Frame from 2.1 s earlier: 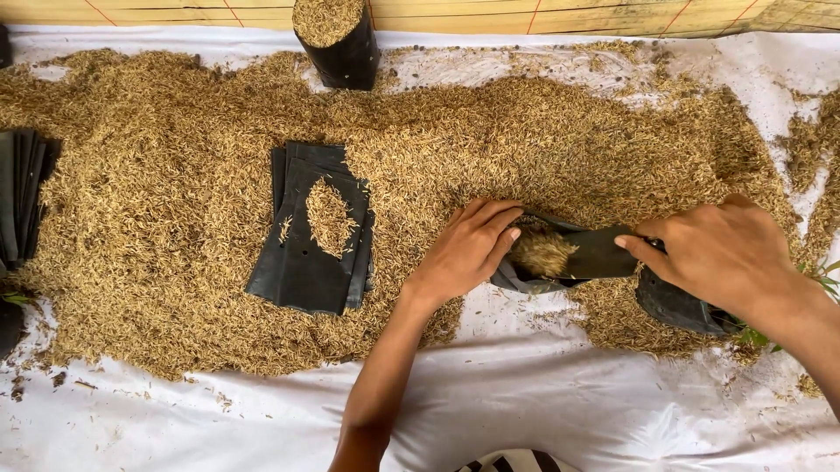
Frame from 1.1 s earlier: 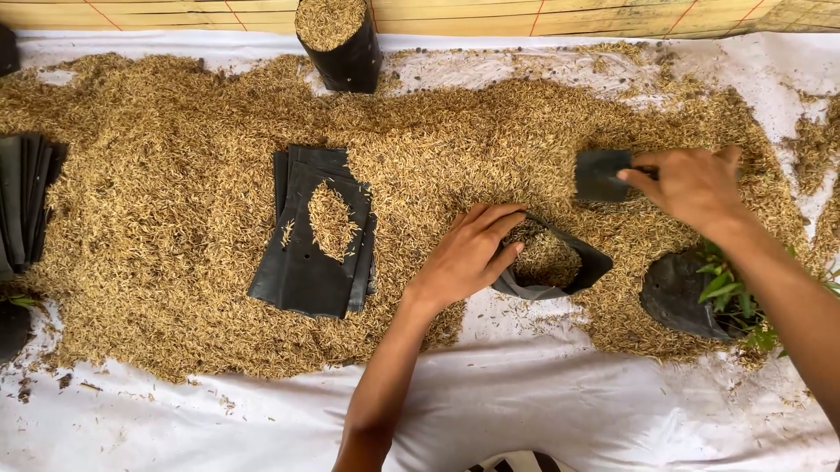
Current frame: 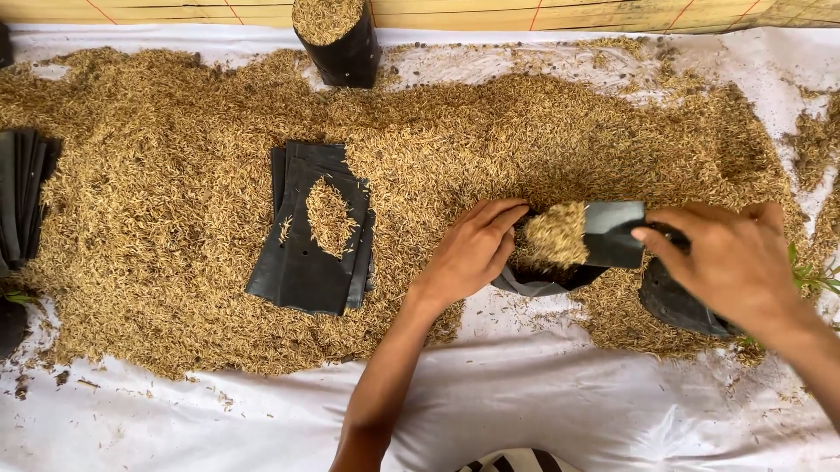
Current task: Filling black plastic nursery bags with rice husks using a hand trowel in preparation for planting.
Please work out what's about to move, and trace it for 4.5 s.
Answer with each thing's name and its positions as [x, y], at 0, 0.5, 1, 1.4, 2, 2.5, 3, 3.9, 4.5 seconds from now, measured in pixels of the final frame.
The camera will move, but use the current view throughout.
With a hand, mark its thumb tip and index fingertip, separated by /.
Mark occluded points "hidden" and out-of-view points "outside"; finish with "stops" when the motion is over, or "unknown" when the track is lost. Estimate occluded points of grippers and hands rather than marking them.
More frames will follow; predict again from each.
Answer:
black hand trowel: [617, 235] [672, 170] [633, 172] [607, 174] [633, 209] [637, 236] [717, 255] [660, 262] [650, 255]
left hand: [504, 236]/[523, 209] [511, 236]/[526, 213] [521, 244]/[536, 217] [522, 248]/[541, 224] [506, 242]/[529, 233] [510, 238]/[523, 215] [510, 239]/[525, 215] [520, 238]/[538, 220] [526, 234]/[545, 214]
right hand: [646, 234]/[649, 214] [712, 164]/[725, 166] [649, 173]/[654, 160] [621, 171]/[628, 160] [665, 207]/[673, 187] [651, 217]/[691, 229] [662, 242]/[698, 212] [637, 242]/[622, 249] [623, 237]/[609, 243]

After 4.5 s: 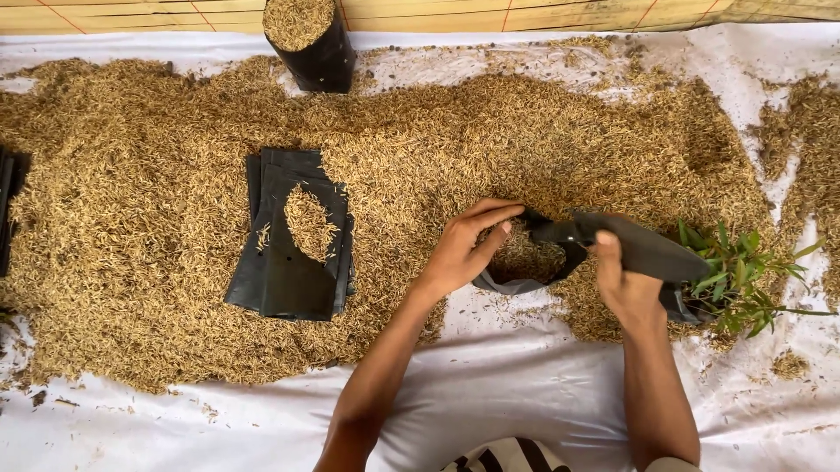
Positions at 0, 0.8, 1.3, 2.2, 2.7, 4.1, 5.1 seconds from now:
black hand trowel: [623, 244] [596, 261] [558, 267] [577, 273] [581, 267] [625, 274] [639, 252]
left hand: [506, 228]/[524, 208] [506, 226]/[519, 210] [503, 224]/[518, 210] [482, 238]/[517, 213] [486, 237]/[517, 213] stops
right hand: [598, 228]/[585, 234] [569, 237]/[552, 226] [534, 247]/[518, 239] [555, 254]/[532, 245] [557, 243]/[540, 234] [601, 257]/[597, 270] [625, 249]/[636, 230]

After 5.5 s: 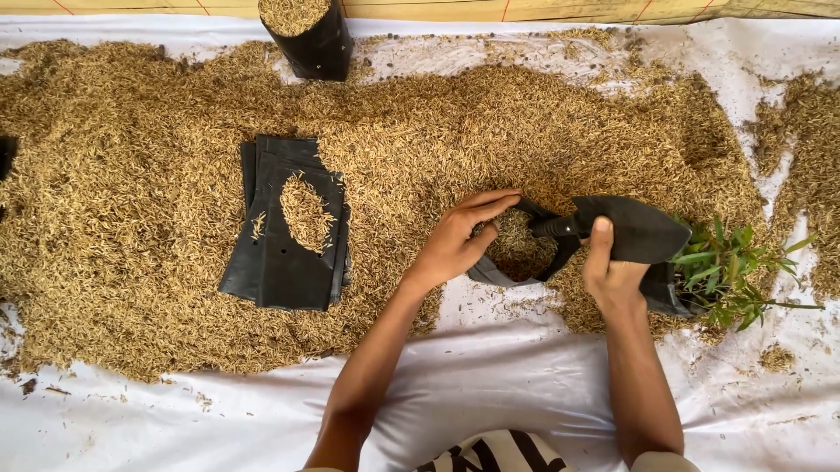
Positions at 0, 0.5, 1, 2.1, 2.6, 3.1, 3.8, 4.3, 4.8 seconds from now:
black hand trowel: [616, 227] [596, 228] [620, 249] [598, 256] [620, 249] [607, 234] [598, 240] [593, 252] [579, 269]
left hand: [491, 229]/[517, 202] [504, 219]/[519, 203] stops
right hand: [600, 222]/[602, 212] [575, 220]/[568, 210] [603, 246]/[591, 226] [574, 247]/[555, 236] [590, 229]/[588, 223] [584, 222]/[577, 227] [581, 220]/[568, 217] [567, 233]/[550, 226] [549, 248]/[533, 243]

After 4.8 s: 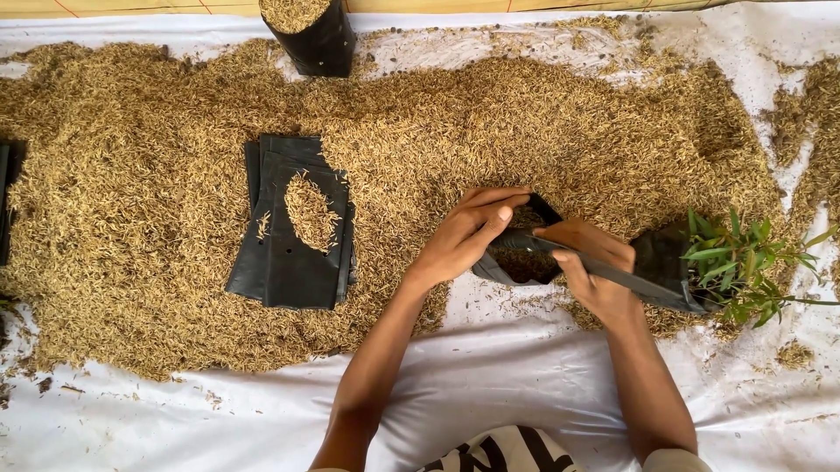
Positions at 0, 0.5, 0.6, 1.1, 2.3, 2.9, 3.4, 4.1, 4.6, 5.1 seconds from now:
black hand trowel: [588, 265] [588, 264] [604, 260] [610, 252] [653, 143] [578, 183] [575, 179] [576, 175] [602, 199] [567, 246]
left hand: [508, 210]/[528, 201] [506, 211]/[527, 201] [507, 211]/[526, 201] [507, 210]/[526, 203] [507, 215]/[520, 216] [510, 214]/[524, 201] [511, 221]/[520, 210] stops
right hand: [557, 244]/[541, 238] [570, 256]/[551, 251] [581, 249]/[564, 247] [581, 235]/[571, 233] [631, 211]/[663, 183] [588, 214]/[599, 199] [584, 211]/[594, 188] [588, 202]/[592, 185] [639, 235]/[638, 207] [607, 268]/[603, 244]

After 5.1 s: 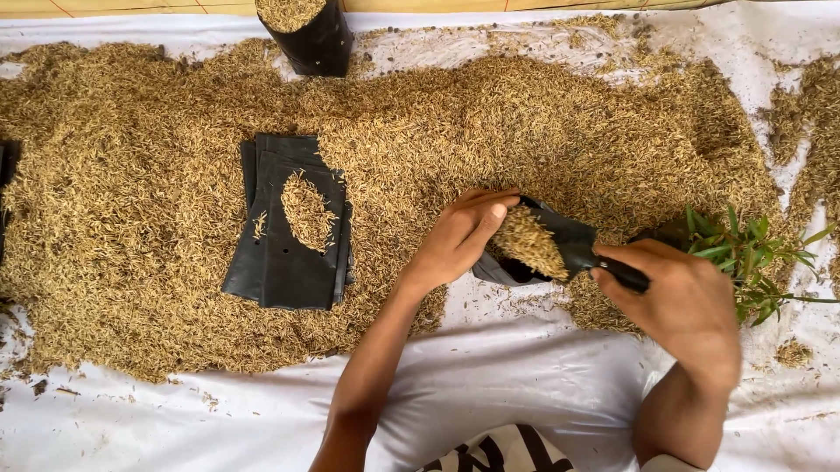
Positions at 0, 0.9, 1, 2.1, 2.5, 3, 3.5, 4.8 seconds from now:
black hand trowel: [567, 245] [589, 193] [577, 182] [555, 162] [595, 180] [597, 245] [612, 230] [639, 222]
left hand: [501, 208]/[515, 206] [512, 222]/[522, 221] [513, 221]/[520, 210] [514, 222]/[523, 204] [504, 217]/[510, 211] [483, 213]/[487, 186] [492, 214]/[505, 206] [482, 224]/[517, 200]
right hand: [608, 267]/[602, 242] [621, 217]/[627, 205] [593, 209]/[604, 193] [567, 193]/[572, 174] [632, 217]/[636, 188] [648, 278]/[640, 244] [668, 261]/[665, 225] [609, 213]/[600, 205]

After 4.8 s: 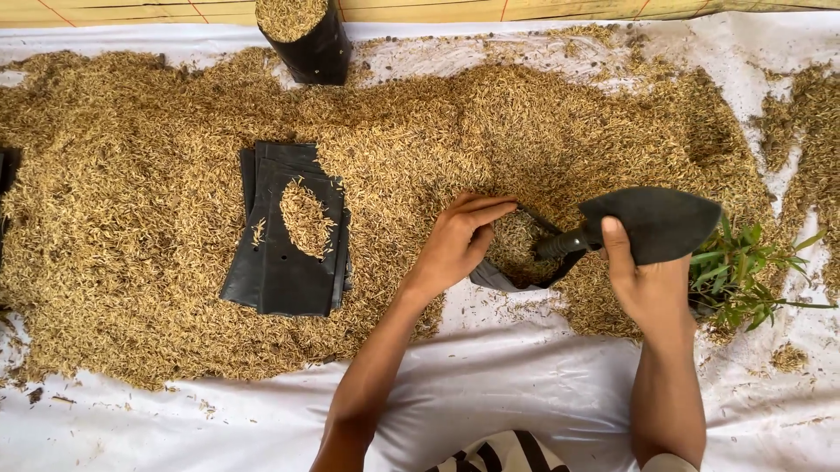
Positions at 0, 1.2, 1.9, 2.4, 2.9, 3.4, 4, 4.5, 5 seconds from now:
black hand trowel: [635, 228] [634, 238] [628, 218] [598, 287] [634, 271] [654, 235] [640, 227] [632, 217] [606, 238]
left hand: [481, 231]/[515, 207] [497, 210]/[514, 211] [503, 218]/[518, 209] [492, 241]/[516, 207] [482, 242]/[516, 209] [491, 239]/[518, 208] [499, 222]/[513, 226] [493, 219]/[517, 210] [496, 222]/[517, 208]
right hand: [605, 220]/[597, 212] [598, 222]/[603, 212] [599, 197]/[582, 216] [569, 282]/[570, 278] [604, 277]/[596, 261] [625, 232]/[618, 221] [616, 220]/[611, 211] [609, 209]/[603, 197] [587, 219]/[583, 225]

